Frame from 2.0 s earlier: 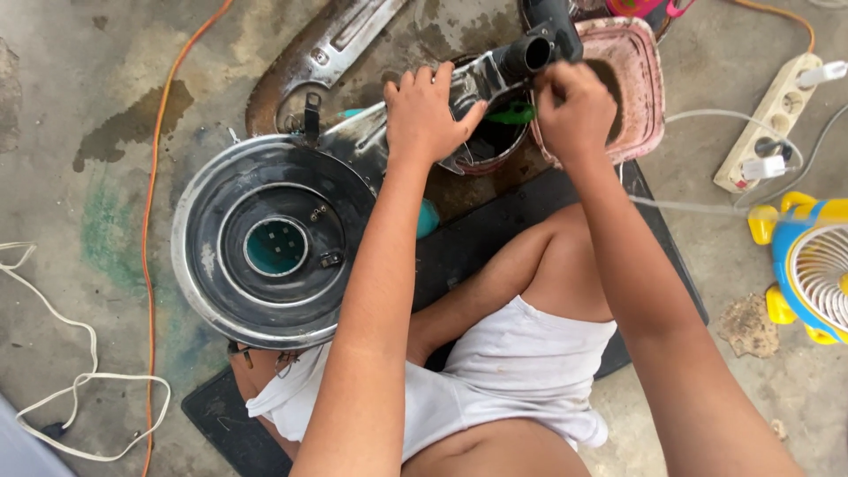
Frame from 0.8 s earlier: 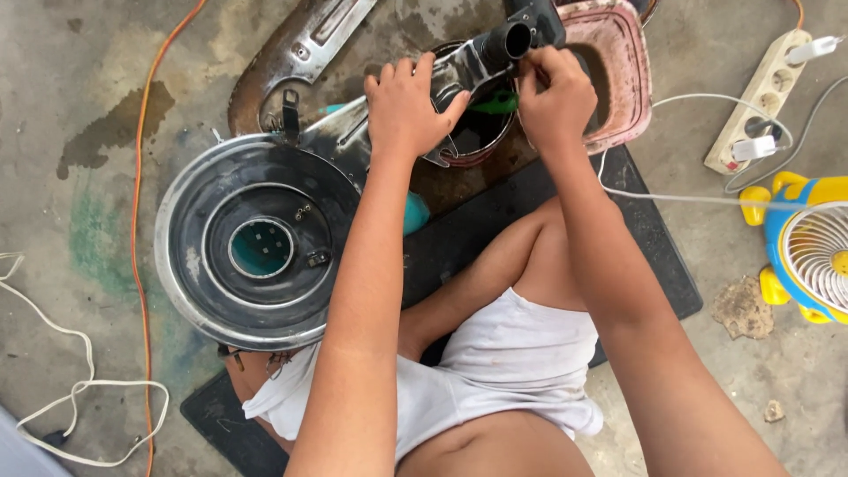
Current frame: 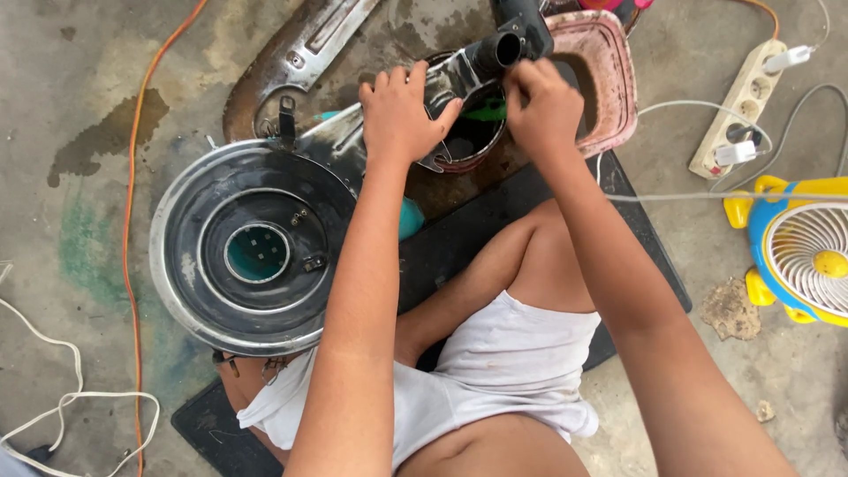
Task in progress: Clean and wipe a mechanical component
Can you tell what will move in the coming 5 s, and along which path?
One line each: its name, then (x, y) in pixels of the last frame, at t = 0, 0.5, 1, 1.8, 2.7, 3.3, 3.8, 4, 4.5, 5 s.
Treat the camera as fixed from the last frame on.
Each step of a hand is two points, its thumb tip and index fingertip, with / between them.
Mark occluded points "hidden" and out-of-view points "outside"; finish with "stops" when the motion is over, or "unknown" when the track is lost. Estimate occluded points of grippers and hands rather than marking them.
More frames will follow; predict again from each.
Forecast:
small folded piece of sandpaper: (506, 74) (506, 75) (506, 75) (502, 78) (501, 78) (513, 71) (512, 71) (506, 74) (503, 73) (477, 78)
right hand: (514, 79)/(513, 90) (508, 84)/(511, 90) (506, 89)/(509, 93) (502, 89)/(507, 94) (499, 91)/(504, 95) (515, 76)/(515, 81) (519, 78)/(513, 82) (508, 83)/(514, 94) (505, 85)/(510, 91) (481, 89)/(478, 91)

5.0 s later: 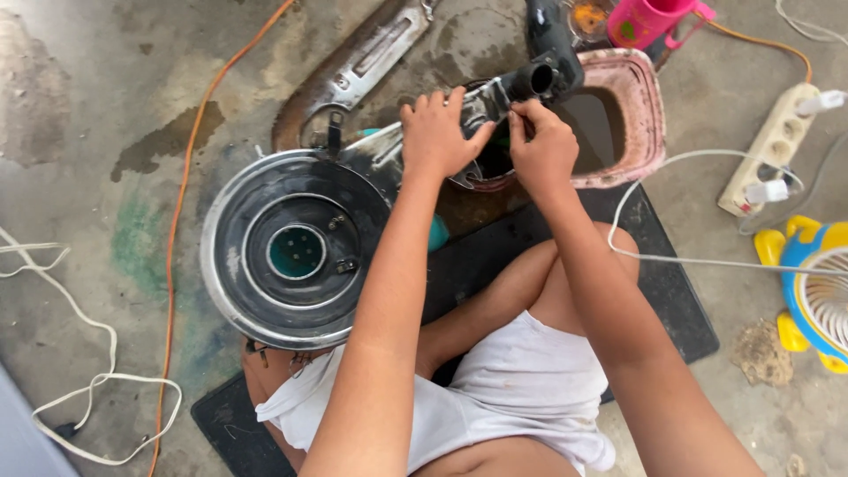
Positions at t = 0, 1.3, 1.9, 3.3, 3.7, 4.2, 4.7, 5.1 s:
small folded piece of sandpaper: (511, 105) (508, 104) (509, 104) (502, 100) (505, 103) (581, 123) (550, 149) (549, 148)
left hand: (493, 122)/(458, 89) (471, 113)/(454, 90) stops
right hand: (514, 114)/(511, 116) (517, 117)/(511, 104) (514, 118)/(507, 105) (508, 116)/(501, 98) (511, 117)/(507, 100) (570, 125)/(578, 111) (552, 163)/(547, 152) (548, 162)/(548, 156)

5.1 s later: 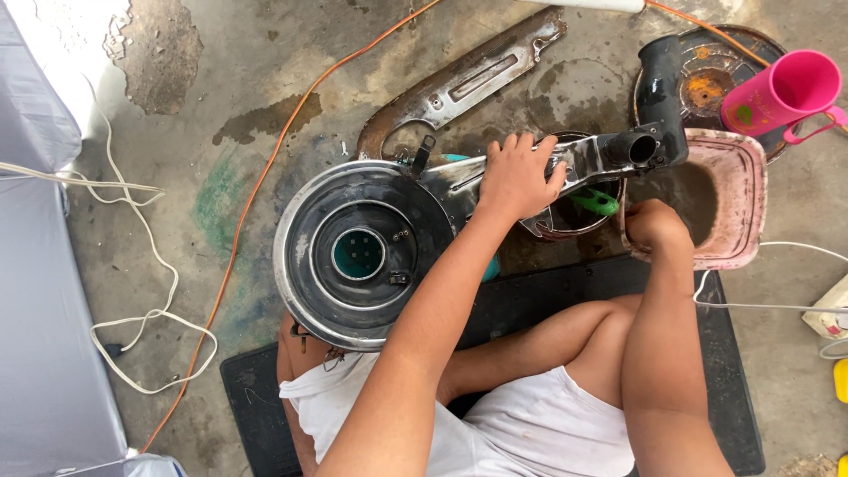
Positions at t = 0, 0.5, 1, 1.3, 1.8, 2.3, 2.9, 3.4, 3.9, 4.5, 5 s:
small folded piece of sandpaper: (631, 212) (656, 189) (669, 180) (679, 181) (655, 187) (572, 210) hidden hidden hidden (609, 192) (591, 159)
left hand: (561, 163)/(551, 143) (562, 164)/(551, 142) (562, 164)/(550, 143) (562, 164)/(550, 143) (562, 169)/(549, 144) (565, 166)/(551, 144) (570, 166)/(555, 141) (565, 177)/(537, 129) (568, 185)/(545, 139) stops
right hand: (627, 226)/(627, 220) (651, 180)/(645, 191) (671, 183)/(668, 169) (676, 172)/(665, 180) (661, 203)/(665, 189) (578, 226)/(576, 211) (581, 205)/(584, 211) (588, 213)/(578, 209) (589, 210)/(589, 211) (626, 216)/(626, 216) (612, 188)/(597, 166)

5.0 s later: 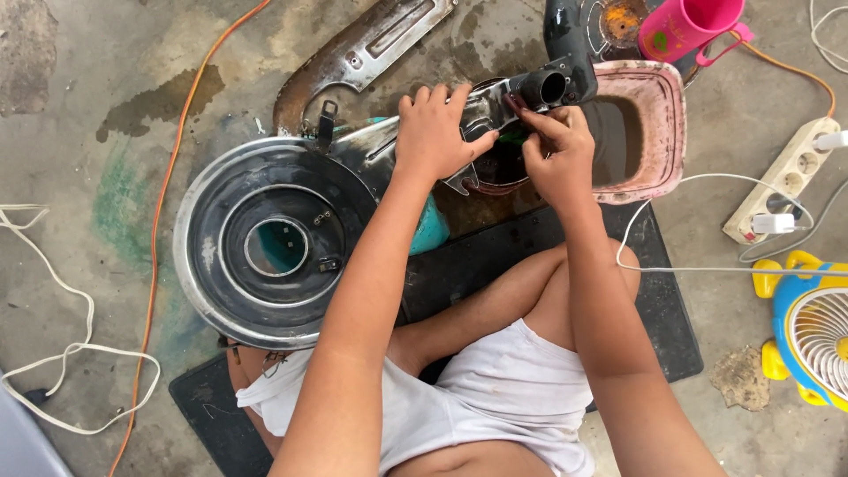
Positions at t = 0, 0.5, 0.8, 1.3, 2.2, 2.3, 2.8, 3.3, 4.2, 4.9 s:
small folded piece of sandpaper: (515, 105) (502, 96) (508, 94) (507, 96) (516, 107) (514, 103) (513, 100) (518, 104) (520, 108) (508, 84)
right hand: (539, 133)/(522, 112) (512, 116)/(506, 92) (522, 117)/(514, 94) (520, 117)/(514, 95) (528, 127)/(524, 111) (519, 118)/(519, 109) (525, 120)/(514, 99) (528, 120)/(520, 103) (535, 125)/(524, 104) (513, 123)/(513, 79)

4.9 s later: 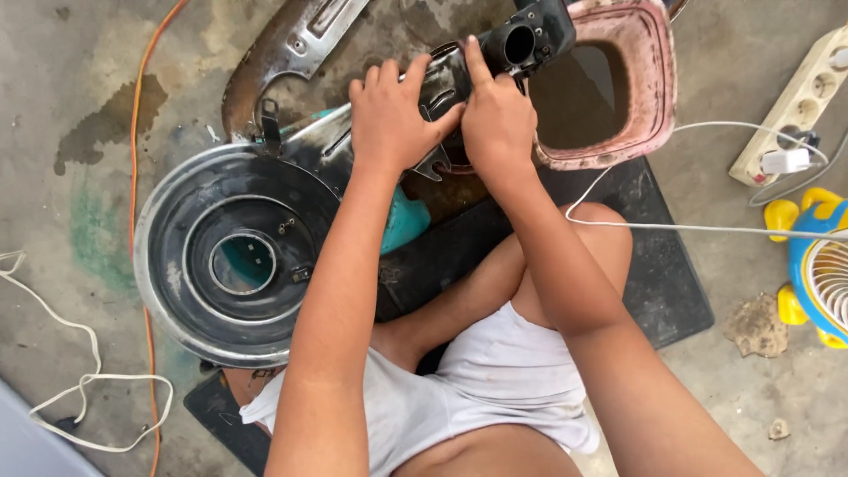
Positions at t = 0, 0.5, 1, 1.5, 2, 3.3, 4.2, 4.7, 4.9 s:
small folded piece of sandpaper: (466, 46) (471, 55) (492, 80) (514, 75) (523, 68) (499, 82) (495, 80) (499, 82) (511, 72)
right hand: (479, 91)/(471, 39) (481, 99)/(475, 51) (524, 104)/(499, 76) (529, 99)/(524, 71) (524, 80)/(524, 69) (500, 90)/(496, 89) (497, 92)/(493, 88) (499, 92)/(497, 89) (516, 83)/(510, 80)

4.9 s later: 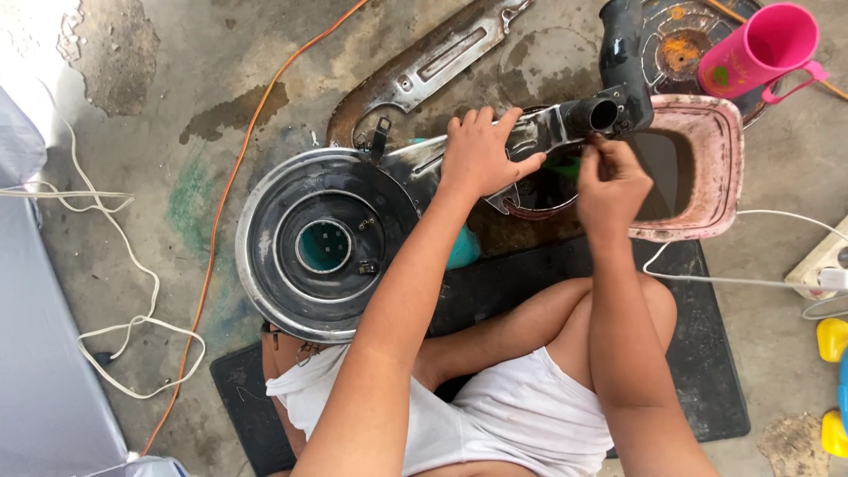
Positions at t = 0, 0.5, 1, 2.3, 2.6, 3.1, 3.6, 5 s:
small folded piece of sandpaper: (591, 139) (592, 139) (597, 136) (582, 142) (567, 146) (581, 143) (572, 144) (590, 141)
right hand: (594, 149)/(589, 145) (592, 150)/(589, 146) (599, 146)/(595, 137) (585, 154)/(578, 139) (570, 159)/(565, 144) (582, 153)/(577, 146) (575, 155)/(571, 144) (587, 151)/(581, 148)

